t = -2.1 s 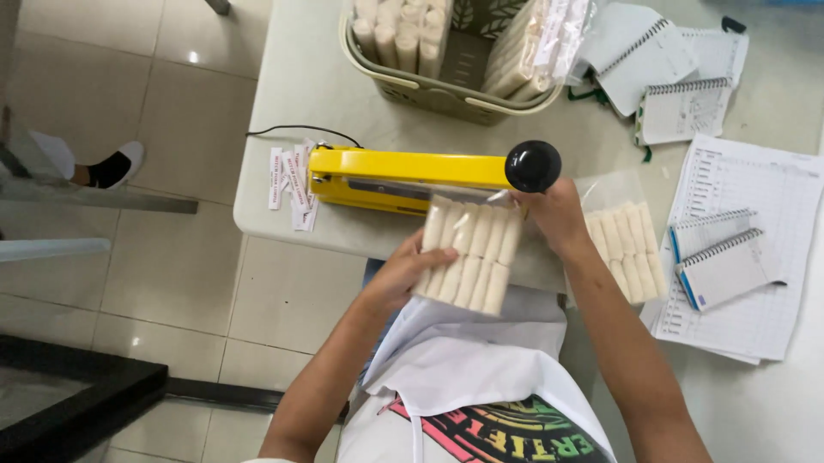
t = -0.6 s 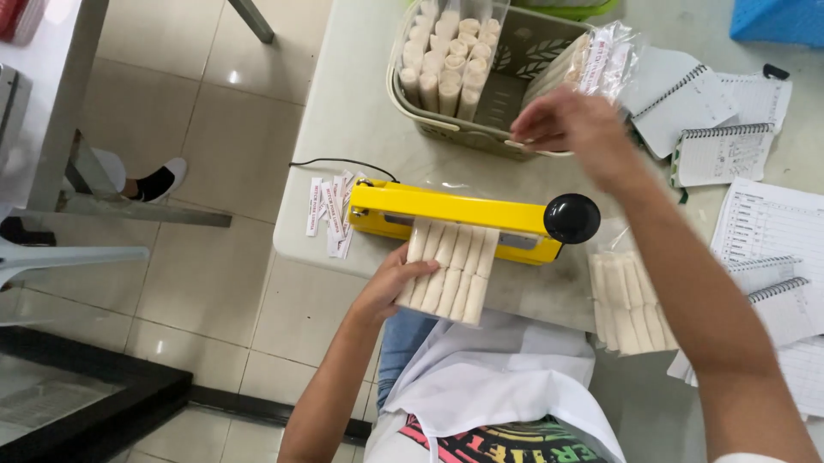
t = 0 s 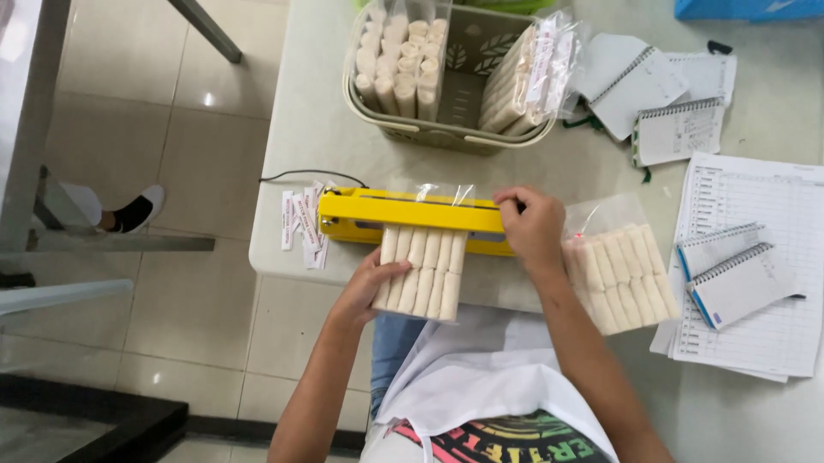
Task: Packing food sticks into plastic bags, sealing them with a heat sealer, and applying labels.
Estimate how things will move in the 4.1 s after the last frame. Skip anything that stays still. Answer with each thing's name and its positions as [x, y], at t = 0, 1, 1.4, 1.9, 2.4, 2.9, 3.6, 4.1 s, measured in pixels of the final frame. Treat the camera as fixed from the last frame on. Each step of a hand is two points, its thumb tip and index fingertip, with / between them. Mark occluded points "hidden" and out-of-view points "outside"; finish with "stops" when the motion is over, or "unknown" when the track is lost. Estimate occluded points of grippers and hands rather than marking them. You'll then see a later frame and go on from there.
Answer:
clear bag of food sticks: [422, 266] [442, 281] [441, 284] [461, 274] [460, 261] [457, 272] [462, 274] [482, 282]
white paper label with red text: hidden hidden hidden hidden [293, 212] [434, 262] [458, 266] hidden
left hand: [413, 261]/[410, 242] [429, 307]/[431, 271] [395, 273]/[393, 255] [296, 221]/[306, 211] [285, 217]/[286, 212] [417, 255]/[425, 252] [435, 257]/[449, 255] [472, 288]/[478, 279]
right hand: [509, 200]/[496, 197] [485, 251]/[477, 258] [478, 289]/[474, 281] [498, 276]/[494, 273] [498, 264]/[495, 256] [499, 275]/[492, 264] [495, 280]/[488, 270] [494, 280]/[486, 272]

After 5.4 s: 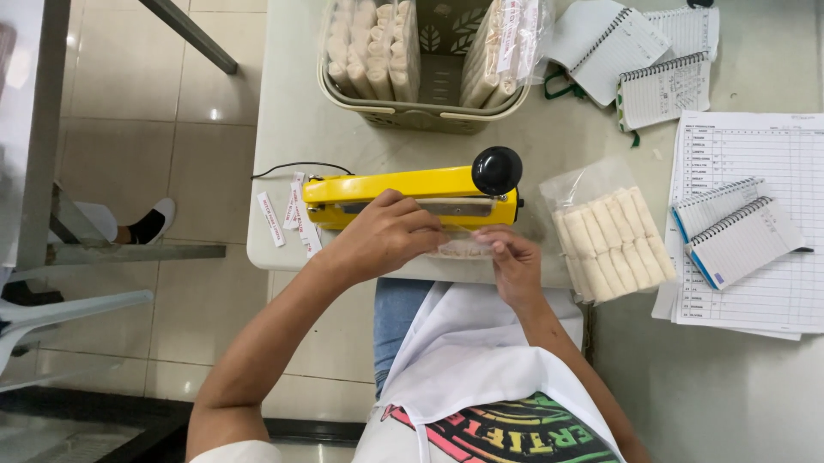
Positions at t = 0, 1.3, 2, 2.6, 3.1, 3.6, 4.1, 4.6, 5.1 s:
clear bag of food sticks: [461, 244] [451, 274] [430, 264] [431, 263] [431, 261] [472, 229] outside [486, 53] [476, 51]
white paper label with red text: [458, 234] [455, 224] [430, 209] [431, 210] [434, 227] [482, 224] outside [504, 39] hidden
left hand: [435, 243]/[442, 241] [442, 264]/[440, 263] [419, 242]/[422, 244] [423, 239]/[414, 238] [419, 282]/[418, 264] [408, 265]/[413, 225] [318, 63]/outside [334, 206]/[335, 184] [601, 246]/[622, 224]
right hand: [494, 242]/[480, 238] [488, 199]/[491, 202] [487, 159]/[497, 182] [497, 158]/[504, 182] [453, 199]/[456, 160] [492, 133]/[470, 142] outside [515, 13]/[536, 25] [638, 202]/[637, 188]

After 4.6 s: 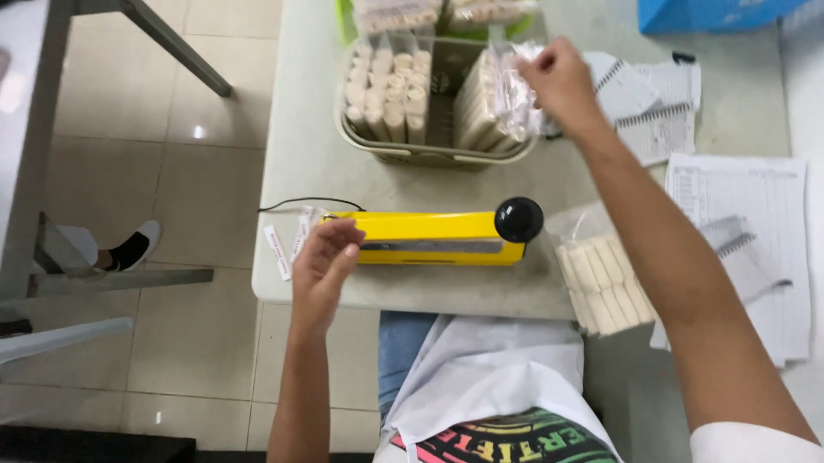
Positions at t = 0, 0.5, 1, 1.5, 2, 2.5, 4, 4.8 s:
clear bag of food sticks: [600, 277] [616, 256] [630, 255] [621, 271] [629, 287] [535, 316] [486, 313] [507, 305]
left hand: [356, 251]/[357, 228] [603, 282]/[623, 262] [597, 242]/[589, 213] [567, 257]/[564, 235] [585, 248]/[570, 249] [495, 290]/[510, 287] [449, 288]/[463, 293] [497, 332]/[495, 294]
right hand: [520, 65]/[540, 77] [634, 238]/[632, 224] [617, 257]/[640, 227] [648, 226]/[662, 211] [641, 230]/[647, 223] [559, 302]/[574, 287] [506, 291]/[502, 285] [550, 244]/[549, 254]

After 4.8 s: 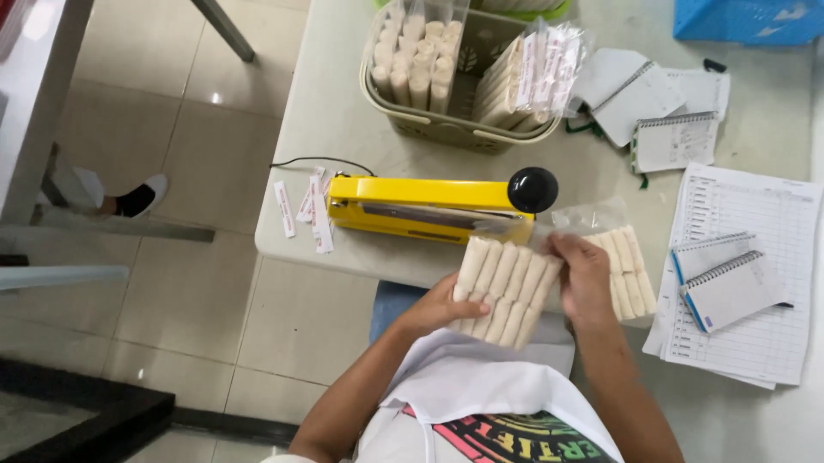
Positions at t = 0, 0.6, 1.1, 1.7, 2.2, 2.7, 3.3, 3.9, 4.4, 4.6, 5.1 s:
clear bag of food sticks: [506, 286] [451, 269] [436, 259] [434, 258] [433, 256] [432, 257] [459, 271] [465, 258] [457, 258] [453, 254] [463, 262]
white paper label with red text: [285, 208] [285, 208] [285, 208] [285, 208] [285, 208] [285, 208] [285, 208] [282, 210] [285, 213] [280, 209] [252, 202]
left hand: [491, 315]/[494, 279] [441, 287]/[427, 234] [422, 276]/[411, 231] [421, 274]/[411, 230] [419, 272]/[409, 230] [421, 273]/[413, 230] [442, 298]/[446, 251] [288, 208]/[258, 206] [285, 193]/[263, 192] [282, 193]/[263, 189] [254, 197]/[248, 202]
right hand: [555, 236]/[553, 246] [474, 199]/[458, 193] [437, 193]/[441, 194] [488, 170]/[506, 194] [513, 177]/[516, 203] [520, 178]/[515, 206] [495, 260]/[493, 258] [498, 265]/[496, 263] [489, 269]/[487, 266] [483, 262]/[481, 259] [494, 274]/[489, 270]

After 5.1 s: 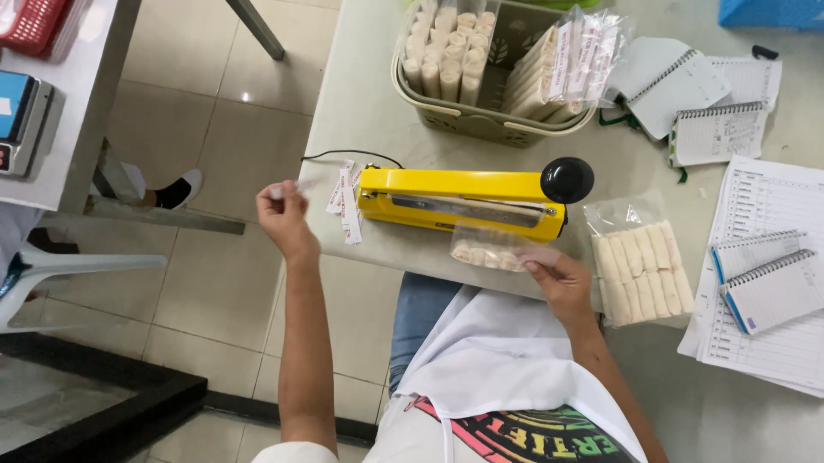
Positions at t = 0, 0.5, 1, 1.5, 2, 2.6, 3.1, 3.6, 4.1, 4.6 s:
clear bag of food sticks: [493, 251] [488, 261] [487, 256] [497, 257] [518, 258] [513, 252] [515, 253] [504, 251] [474, 267] [469, 264]
white paper label with red text: [288, 189] [485, 242] [463, 233] [504, 248] [527, 256] [525, 247] [525, 247] [510, 248] [491, 213] [485, 211]
left hand: [291, 184]/[284, 190] [466, 238]/[475, 234] [438, 230]/[448, 224] [484, 239]/[492, 236] [506, 249]/[508, 251] [494, 246]/[503, 245] [493, 247]/[508, 245] [502, 277]/[497, 243] [474, 237]/[467, 235] [470, 231]/[465, 229]
right hand: [524, 264]/[520, 260] [509, 277]/[512, 266] [511, 269]/[519, 264] [509, 269]/[518, 260] [510, 265]/[518, 256] [544, 250]/[525, 239] [547, 248]/[527, 242] [564, 242]/[539, 246] [548, 199]/[556, 197] [535, 164]/[547, 193]

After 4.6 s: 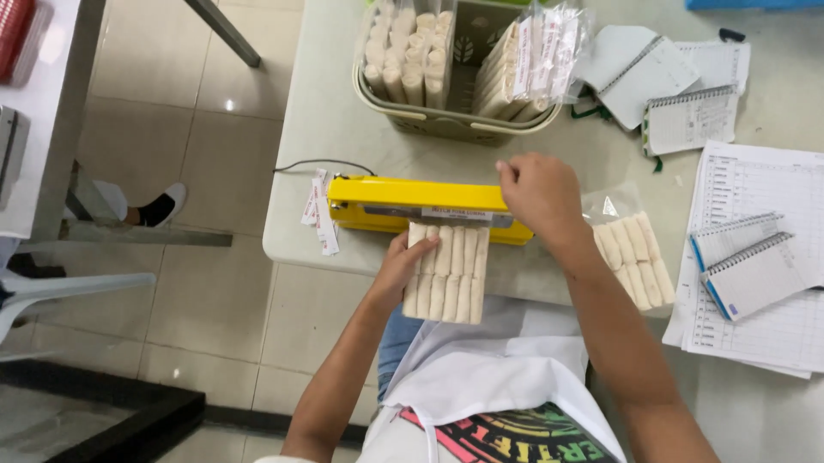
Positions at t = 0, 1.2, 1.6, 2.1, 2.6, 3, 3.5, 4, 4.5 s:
clear bag of food sticks: [445, 268] [448, 265] [449, 259] [468, 248] [505, 40] [493, 57] stops
clear bag of food sticks: [631, 255] [631, 255] [631, 255] [631, 255] [631, 255] [631, 255] [628, 231] [630, 212] [611, 254]
white paper label with red text: [456, 213] [454, 214] [468, 223] [478, 215] [536, 8] hidden hidden hidden hidden
left hand: [441, 235]/[438, 232] [444, 240]/[438, 236] [445, 259]/[443, 240] [384, 262]/[383, 201] [341, 245]/[337, 218] [399, 255]/[403, 238] [655, 252]/[666, 224] [649, 252]/[663, 223] [585, 249]/[559, 239]
right hand: [502, 162]/[517, 191] [526, 164]/[526, 195] [546, 196]/[548, 196] [489, 214]/[487, 222] outside [608, 40]/[602, 51] [632, 264]/[660, 245] [634, 261]/[664, 237] [618, 205]/[630, 208]

